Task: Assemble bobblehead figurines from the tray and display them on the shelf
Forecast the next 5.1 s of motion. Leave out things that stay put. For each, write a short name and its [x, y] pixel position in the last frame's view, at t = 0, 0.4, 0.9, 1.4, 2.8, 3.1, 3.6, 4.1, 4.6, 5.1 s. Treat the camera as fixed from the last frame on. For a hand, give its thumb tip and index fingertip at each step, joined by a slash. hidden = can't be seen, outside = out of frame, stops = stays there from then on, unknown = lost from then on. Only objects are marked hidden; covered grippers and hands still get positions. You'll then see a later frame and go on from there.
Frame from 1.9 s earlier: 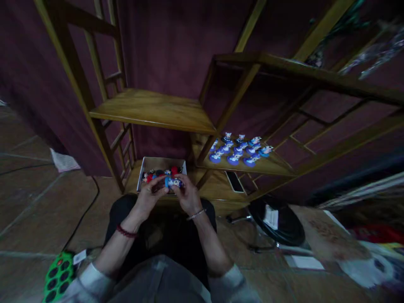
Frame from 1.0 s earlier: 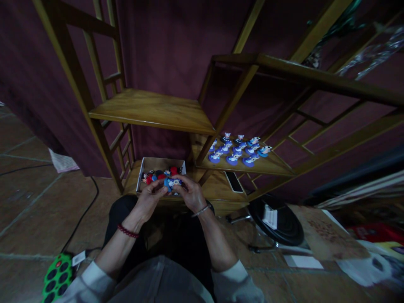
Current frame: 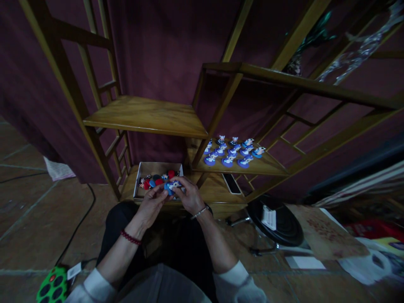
bobblehead with purple hat and blue base: [172, 187] [172, 190] [173, 188] [175, 190] [182, 191] [186, 193] [197, 188] [208, 188] [226, 189] [250, 187]
left hand: [169, 191]/[169, 185] [169, 193]/[171, 188] [169, 192]/[170, 187] [171, 194]/[174, 189] [177, 193]/[181, 192] [182, 195]/[186, 194] [192, 190]/[195, 189] [205, 192]/[205, 191] [223, 192]/[223, 192] [250, 190]/[248, 190]
right hand: [174, 187]/[170, 181] [174, 189]/[169, 187] [174, 191]/[172, 180] [175, 191]/[173, 185] [182, 191]/[178, 182] [186, 194]/[182, 185] [202, 188]/[196, 177] [212, 192]/[210, 177] [227, 191]/[225, 180] [249, 190]/[246, 178]

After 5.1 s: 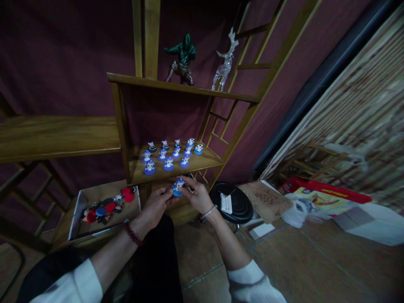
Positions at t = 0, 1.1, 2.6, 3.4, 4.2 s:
bobblehead with purple hat and blue base: [179, 186] [202, 160] stops
left hand: [176, 190]/[177, 189] [205, 174]/[198, 162] [202, 175]/[203, 162] [203, 175]/[202, 159] [206, 180]/[209, 168]
right hand: [179, 189]/[177, 178] [202, 162]/[200, 156] [200, 160]/[198, 155] [200, 160]/[197, 154] [203, 159]/[201, 151]

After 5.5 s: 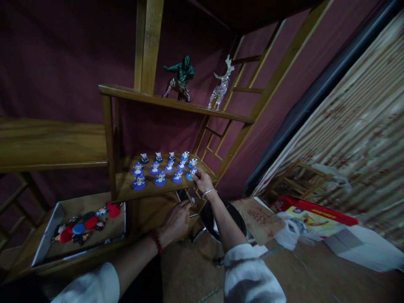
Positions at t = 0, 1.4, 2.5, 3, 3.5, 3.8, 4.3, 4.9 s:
left hand: [188, 212]/[195, 204] [179, 218]/[186, 211] [180, 218]/[187, 210] [182, 219]/[189, 215] [181, 220]/[188, 214] [179, 221]/[186, 214] [171, 227]/[176, 224] [141, 235]/[147, 236]
right hand: [191, 176]/[191, 169] [194, 178]/[195, 172] [192, 176]/[192, 170] [191, 176]/[191, 169] [193, 177]/[195, 166] [199, 178]/[199, 172] [190, 196]/[188, 194] [146, 223]/[143, 221]

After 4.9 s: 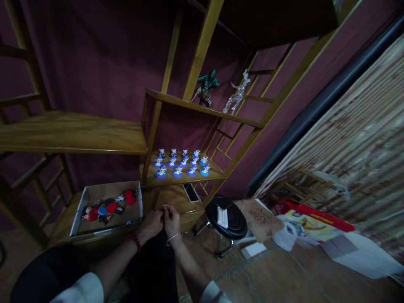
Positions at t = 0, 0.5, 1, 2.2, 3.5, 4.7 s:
white-headed bobblehead with blue base: [103, 211] [103, 211] [103, 211] [103, 211] [116, 207] [119, 209]
left hand: [162, 218]/[166, 220] [139, 220]/[143, 219] [117, 220]/[123, 215] [93, 223]/[103, 209] [107, 226]/[116, 211] [107, 224]/[114, 211]
right hand: [166, 208]/[162, 207] [142, 210]/[138, 209] [123, 212]/[117, 209] [118, 214]/[113, 213] [121, 204]/[119, 208] [120, 208]/[120, 204]

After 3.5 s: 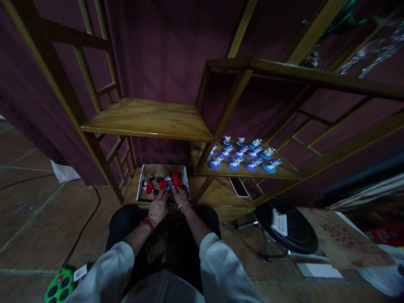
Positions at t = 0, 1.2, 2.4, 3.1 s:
right hand: [173, 187]/[170, 189] [172, 190]/[171, 186] [170, 192]/[169, 190] [172, 195]/[169, 191]

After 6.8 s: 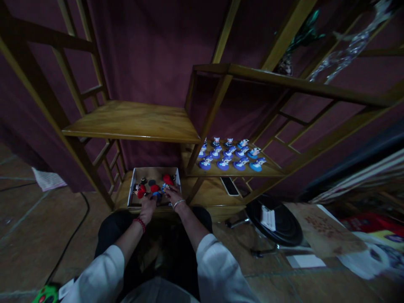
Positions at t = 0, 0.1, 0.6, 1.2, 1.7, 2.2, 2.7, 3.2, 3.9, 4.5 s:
white-headed bobblehead with blue base: [160, 192] [161, 192] [165, 194] stops
left hand: [155, 195]/[158, 195] [157, 195]/[160, 195] [161, 195]/[163, 196] [162, 194]/[163, 193] [164, 193]/[165, 191] [162, 194]/[163, 193] [164, 194]/[164, 192] [163, 193]/[163, 192] [167, 194]/[166, 193] [163, 195]/[164, 193]

